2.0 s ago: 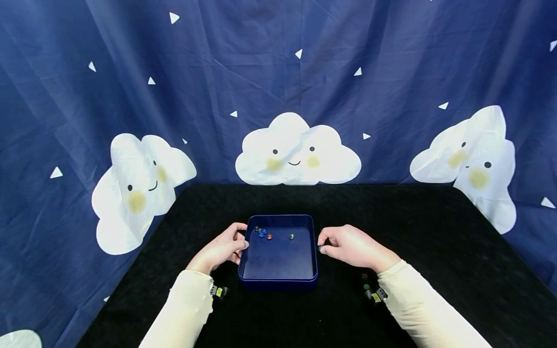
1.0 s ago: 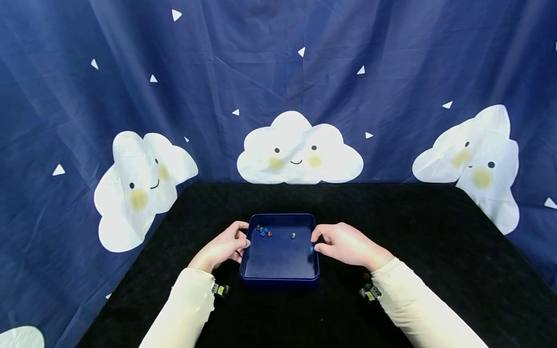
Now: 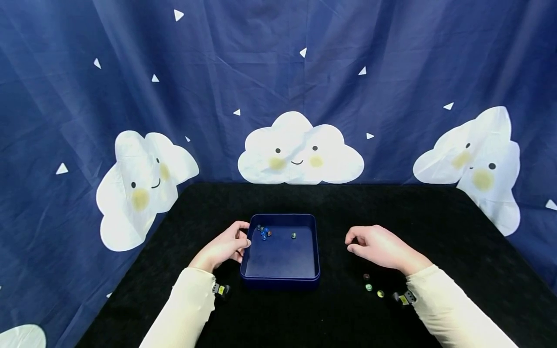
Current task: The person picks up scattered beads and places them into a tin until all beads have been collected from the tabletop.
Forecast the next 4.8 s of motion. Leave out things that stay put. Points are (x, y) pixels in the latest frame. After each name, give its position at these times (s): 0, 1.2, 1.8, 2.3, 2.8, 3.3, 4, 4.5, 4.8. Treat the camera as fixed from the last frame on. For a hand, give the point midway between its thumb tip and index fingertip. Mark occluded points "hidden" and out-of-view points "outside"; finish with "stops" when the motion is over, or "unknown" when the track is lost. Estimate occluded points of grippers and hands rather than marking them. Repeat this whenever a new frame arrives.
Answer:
red glass bead: (366, 276) (366, 276) (358, 265) (353, 257) (334, 252) (318, 254) (263, 233) stops
right hand: (348, 249) (366, 278) (360, 268) (353, 258) (335, 254) (319, 254) (324, 253) (335, 257) (346, 264)

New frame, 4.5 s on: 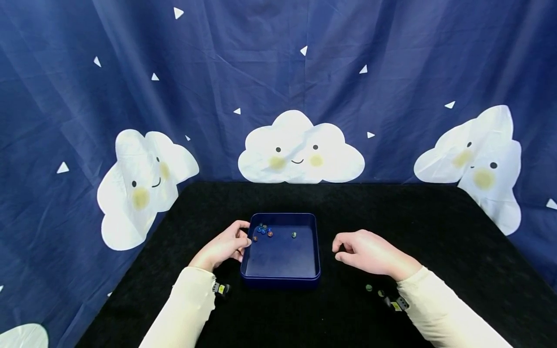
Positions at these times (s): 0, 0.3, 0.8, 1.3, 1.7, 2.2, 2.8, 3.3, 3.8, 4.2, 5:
green glass bead: (368, 288) (368, 288) (368, 288) (368, 287) (362, 272) (345, 258) (317, 246) (277, 229) stops
right hand: (336, 257) (347, 263) (362, 279) (368, 290) (361, 276) (343, 262) (317, 250) (319, 247) (338, 257) (350, 263) (371, 288)

